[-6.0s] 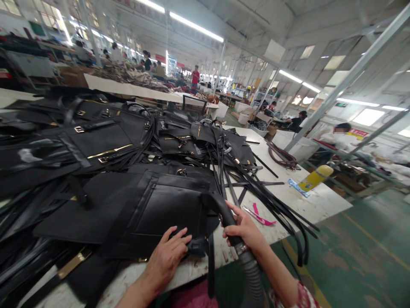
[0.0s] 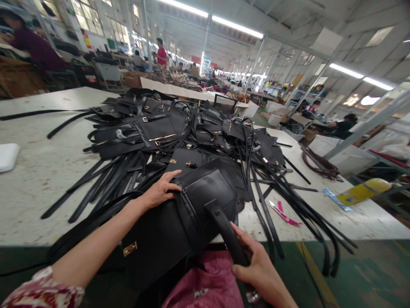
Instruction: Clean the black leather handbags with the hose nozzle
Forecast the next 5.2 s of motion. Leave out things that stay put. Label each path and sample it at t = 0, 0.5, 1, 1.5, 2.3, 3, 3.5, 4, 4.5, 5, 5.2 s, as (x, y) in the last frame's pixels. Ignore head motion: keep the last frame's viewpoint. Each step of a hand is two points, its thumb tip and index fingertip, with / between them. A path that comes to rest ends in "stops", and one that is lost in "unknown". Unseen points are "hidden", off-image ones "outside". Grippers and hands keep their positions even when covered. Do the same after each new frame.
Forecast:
black nozzle on gray ribbed hose: (231, 238) (232, 245) (238, 263) (234, 232) (253, 201) (229, 170) (262, 195) (271, 228) (253, 211) (258, 195) (260, 203)
black leather handbag with gold hardware: (179, 218) (187, 216) (189, 215) (187, 214) (190, 209) (190, 203) (184, 195) (178, 186) stops
left hand: (176, 194)/(181, 193) (189, 195)/(187, 192) (189, 193)/(186, 191) (190, 182)/(185, 182) (189, 185)/(182, 178) (186, 183)/(182, 180) unknown
right hand: (235, 272)/(229, 225) (237, 285)/(229, 231) (247, 303)/(236, 250) (238, 264)/(235, 221) (252, 208)/(249, 193) (225, 171)/(225, 164) (258, 201)/(260, 182) (269, 248)/(273, 220) (252, 226)/(253, 201) (255, 202)/(257, 190) (257, 212)/(257, 199)

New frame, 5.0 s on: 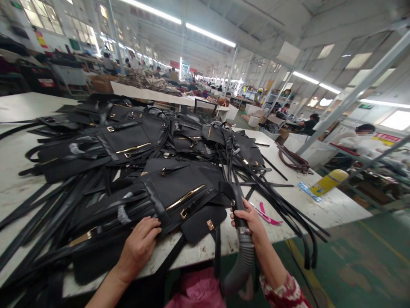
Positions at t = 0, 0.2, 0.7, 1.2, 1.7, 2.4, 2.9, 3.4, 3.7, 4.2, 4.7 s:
black nozzle on gray ribbed hose: (238, 204) (240, 213) (222, 213) (176, 265) (178, 266) (177, 239) (157, 201) (161, 211) (151, 192) (192, 176) (209, 182)
black leather handbag with gold hardware: (149, 208) (148, 208) (147, 210) (142, 215) (143, 215) (143, 222) (137, 227) (137, 228) (139, 230) (137, 225) (148, 208)
left hand: (153, 235)/(162, 233) (151, 235)/(160, 233) (144, 237)/(144, 226) (144, 236)/(140, 232) (144, 236)/(139, 234) (150, 247)/(160, 247) (151, 246)/(159, 250) (153, 250)/(161, 254) (154, 250)/(161, 253) (157, 252)/(159, 254) (183, 219)/(188, 199)
right hand: (235, 213)/(237, 199) (238, 224)/(237, 208) (219, 232)/(220, 201) outside/(174, 252) (189, 303)/(178, 247) (181, 264)/(171, 221) (153, 214)/(152, 189) (159, 226)/(153, 198) (146, 205)/(142, 186) (188, 188)/(191, 166) (208, 190)/(209, 173)

